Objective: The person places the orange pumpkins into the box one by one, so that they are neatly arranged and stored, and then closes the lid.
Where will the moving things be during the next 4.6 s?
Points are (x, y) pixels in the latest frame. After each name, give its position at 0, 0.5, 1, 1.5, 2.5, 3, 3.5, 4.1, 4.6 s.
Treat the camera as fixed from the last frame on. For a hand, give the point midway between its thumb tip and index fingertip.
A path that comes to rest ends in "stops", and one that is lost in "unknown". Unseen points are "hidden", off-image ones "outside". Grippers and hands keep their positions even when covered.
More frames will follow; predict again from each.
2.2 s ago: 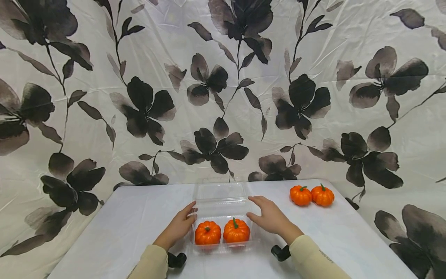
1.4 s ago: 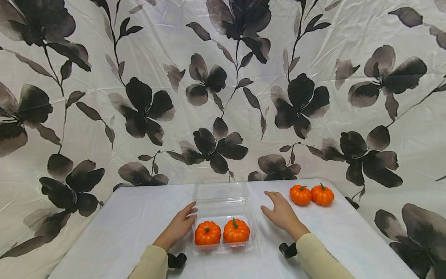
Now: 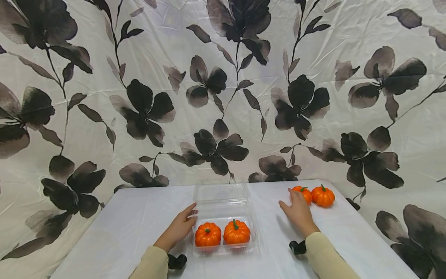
right hand: (277, 194) (283, 191) (288, 191) (292, 190) (295, 191) stops

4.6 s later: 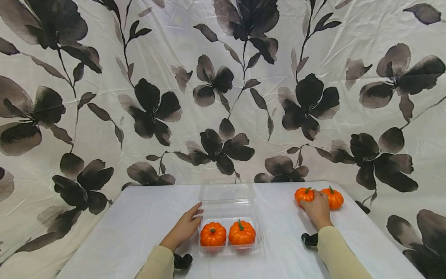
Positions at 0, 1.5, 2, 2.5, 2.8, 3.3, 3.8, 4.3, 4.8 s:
small orange pumpkin: (305, 197) (287, 190) (280, 190) (273, 190) (267, 191) (259, 195) (254, 197) (251, 200) (249, 202)
right hand: (300, 195) (283, 187) (276, 187) (270, 187) (264, 188) (255, 192) (249, 194) (246, 198) (243, 201)

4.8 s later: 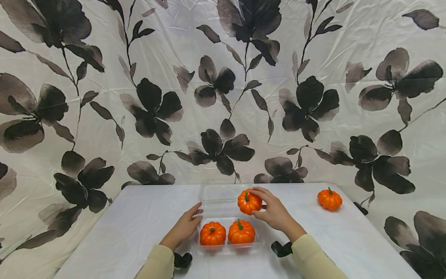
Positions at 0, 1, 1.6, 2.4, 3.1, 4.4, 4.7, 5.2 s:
small orange pumpkin: (249, 202) (247, 204) (244, 208) (244, 211) stops
right hand: (243, 201) (240, 199) (237, 206) (237, 209) (237, 209) (251, 204) (256, 203) (268, 201)

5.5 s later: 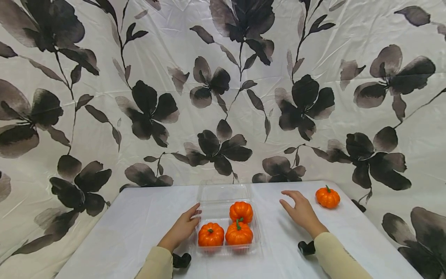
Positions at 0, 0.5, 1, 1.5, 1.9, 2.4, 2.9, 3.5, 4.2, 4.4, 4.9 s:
right hand: (273, 196) (286, 193) (297, 193) (309, 190) (315, 191) (319, 192) stops

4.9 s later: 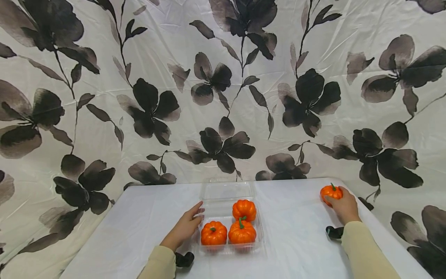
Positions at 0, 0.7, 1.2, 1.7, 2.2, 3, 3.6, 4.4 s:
small orange pumpkin: (332, 195) (330, 195) (323, 192) (315, 192) (307, 194) (289, 193) (281, 191) (261, 188)
right hand: (327, 191) (327, 191) (319, 188) (308, 189) (303, 185) (284, 183) (276, 182) (257, 181)

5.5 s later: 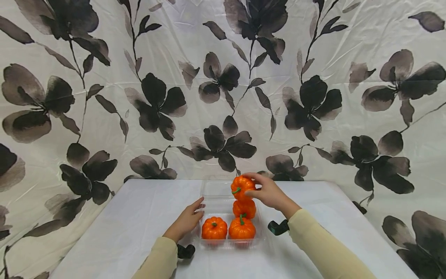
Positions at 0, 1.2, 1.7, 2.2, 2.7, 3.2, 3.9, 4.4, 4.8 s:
small orange pumpkin: (243, 188) (226, 197) (223, 200) (221, 204) (220, 205) stops
left hand: (199, 203) (199, 203) (199, 203) (199, 203) (199, 203) (199, 203) (199, 203) (199, 200) (199, 194)
right hand: (237, 183) (219, 192) (214, 196) (213, 200) (213, 202) (214, 203) (216, 204) (222, 197) (228, 192)

